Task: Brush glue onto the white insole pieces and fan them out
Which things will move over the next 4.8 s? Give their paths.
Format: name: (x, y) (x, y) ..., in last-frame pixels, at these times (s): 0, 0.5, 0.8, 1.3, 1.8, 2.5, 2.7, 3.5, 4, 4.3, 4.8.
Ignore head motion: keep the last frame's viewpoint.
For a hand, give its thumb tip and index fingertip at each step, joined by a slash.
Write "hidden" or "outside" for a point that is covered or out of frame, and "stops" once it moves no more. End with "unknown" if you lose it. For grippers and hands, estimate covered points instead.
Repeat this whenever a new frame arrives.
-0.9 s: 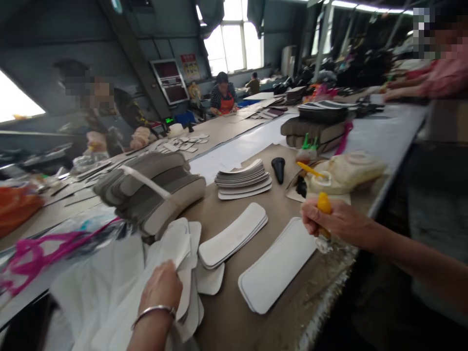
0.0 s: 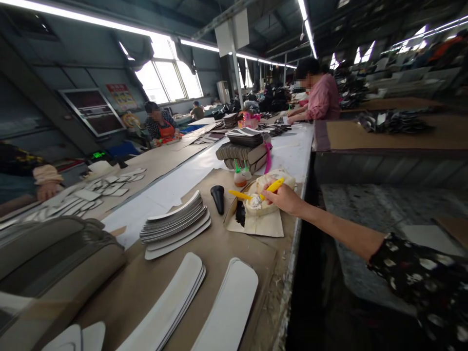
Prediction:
yellow-handled glue brush: (269, 190) (256, 200) (266, 192) (216, 345) outside (241, 278) (237, 318) (248, 291) outside outside outside
right hand: (261, 193)/(264, 194) (253, 205)/(252, 206) (263, 193)/(265, 195) (205, 348)/(213, 348) outside (237, 281)/(233, 280) (228, 325)/(222, 328) (243, 294)/(235, 294) outside outside outside

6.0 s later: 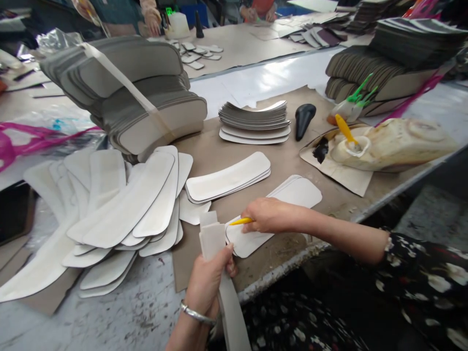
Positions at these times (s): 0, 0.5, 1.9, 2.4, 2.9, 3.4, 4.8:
yellow-handled glue brush: (247, 220) (247, 221) (305, 187) (301, 188) (335, 188) (358, 195) (347, 216)
bundle of white fabric strips: (216, 259) (218, 258) (219, 251) (219, 244) (221, 243) (205, 259) (182, 284)
white curved insole piece: (282, 200) (282, 200) (282, 200) (282, 200) (282, 200) (273, 224) (256, 241)
single white fabric strip: hidden hidden (269, 220) (267, 218) (272, 219) (272, 224) (255, 240)
left hand: (236, 245)/(229, 259) (238, 241)/(231, 258) (241, 237)/(235, 259) (241, 237)/(236, 269) (242, 236)/(238, 267) (232, 245)/(222, 252) (214, 270)/(205, 294)
right hand: (246, 231)/(246, 227) (245, 231)/(247, 226) (302, 191)/(305, 189) (298, 192)/(302, 189) (324, 184)/(320, 190) (326, 194)/(323, 199) (331, 188)/(325, 211)

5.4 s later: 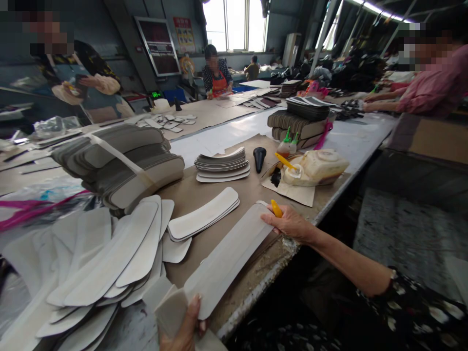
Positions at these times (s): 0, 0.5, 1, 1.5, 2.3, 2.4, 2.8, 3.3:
yellow-handled glue brush: (279, 214) (279, 212) (276, 231) (273, 230) (275, 229) (275, 228) (274, 230) (282, 221)
bundle of white fabric strips: (172, 314) (180, 307) (181, 303) (179, 307) (183, 305) (182, 303) stops
left hand: (198, 292)/(192, 309) (202, 288)/(195, 306) (202, 288)/(197, 306) (204, 285)/(196, 300) (203, 285)/(198, 301) stops
right hand: (261, 216)/(268, 221) (265, 215)/(267, 218) (264, 229)/(264, 233) (266, 231)/(267, 234) (262, 231)/(265, 234) (262, 231)/(264, 234) (261, 232)/(264, 235) (271, 223)/(271, 224)

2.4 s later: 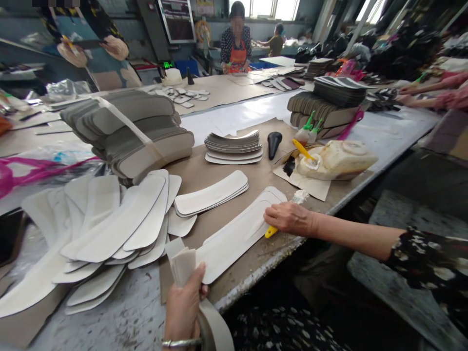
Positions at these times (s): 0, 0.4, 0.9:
yellow-handled glue brush: (284, 217) (283, 218) (293, 211)
right hand: (270, 219)/(271, 221) (269, 219)/(271, 222) (280, 211)/(280, 213)

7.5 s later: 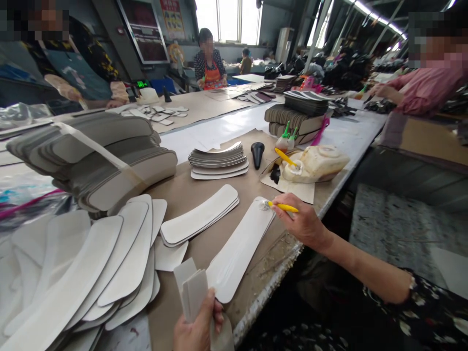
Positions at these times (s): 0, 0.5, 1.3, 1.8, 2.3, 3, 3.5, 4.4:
yellow-handled glue brush: (279, 206) (277, 227) (265, 245) (253, 281) (260, 283) (283, 222) (224, 260) (266, 227)
bundle of white fabric strips: (195, 300) (196, 297) (201, 302) outside (223, 340) outside (199, 304) (195, 298)
single white fabric strip: hidden hidden hidden hidden hidden (299, 283) (213, 277) (238, 258)
left hand: (218, 285)/(219, 306) (221, 285)/(221, 305) (218, 285)/(220, 302) (221, 323)/(228, 325) (242, 312)/(245, 309) (240, 333)/(236, 331) (216, 286)/(215, 302) (218, 283)/(215, 310)
right hand: (277, 207)/(273, 205) (277, 230)/(266, 229) (261, 243)/(260, 241) (233, 295)/(238, 296) (236, 295)/(243, 297) (262, 230)/(268, 231) (220, 272)/(223, 270) (260, 234)/(262, 233)

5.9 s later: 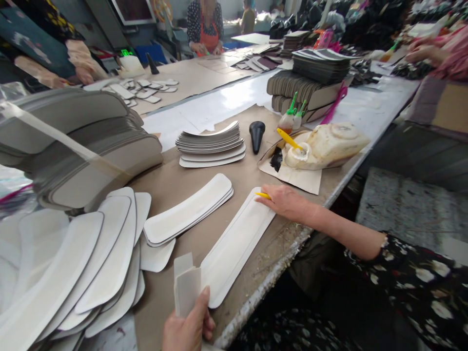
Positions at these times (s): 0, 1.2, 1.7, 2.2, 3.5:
yellow-handled glue brush: (268, 197) (280, 207) (281, 208) (292, 211) (279, 252)
bundle of white fabric strips: (188, 295) (185, 304) (185, 299) (170, 320) (181, 312)
white curved insole piece: (238, 246) (238, 246) (239, 248) (241, 260) (231, 260)
single white fabric strip: (238, 244) (238, 246) (239, 249) (241, 261) (231, 261)
left hand: (210, 285)/(210, 323) (202, 290)/(200, 308) (205, 289)/(202, 306) (197, 301)/(196, 324) (203, 299)/(207, 313)
right hand: (257, 198)/(264, 198) (263, 213)/(267, 210) (263, 215)/(270, 215) (269, 218)/(276, 218) (262, 251)/(247, 241)

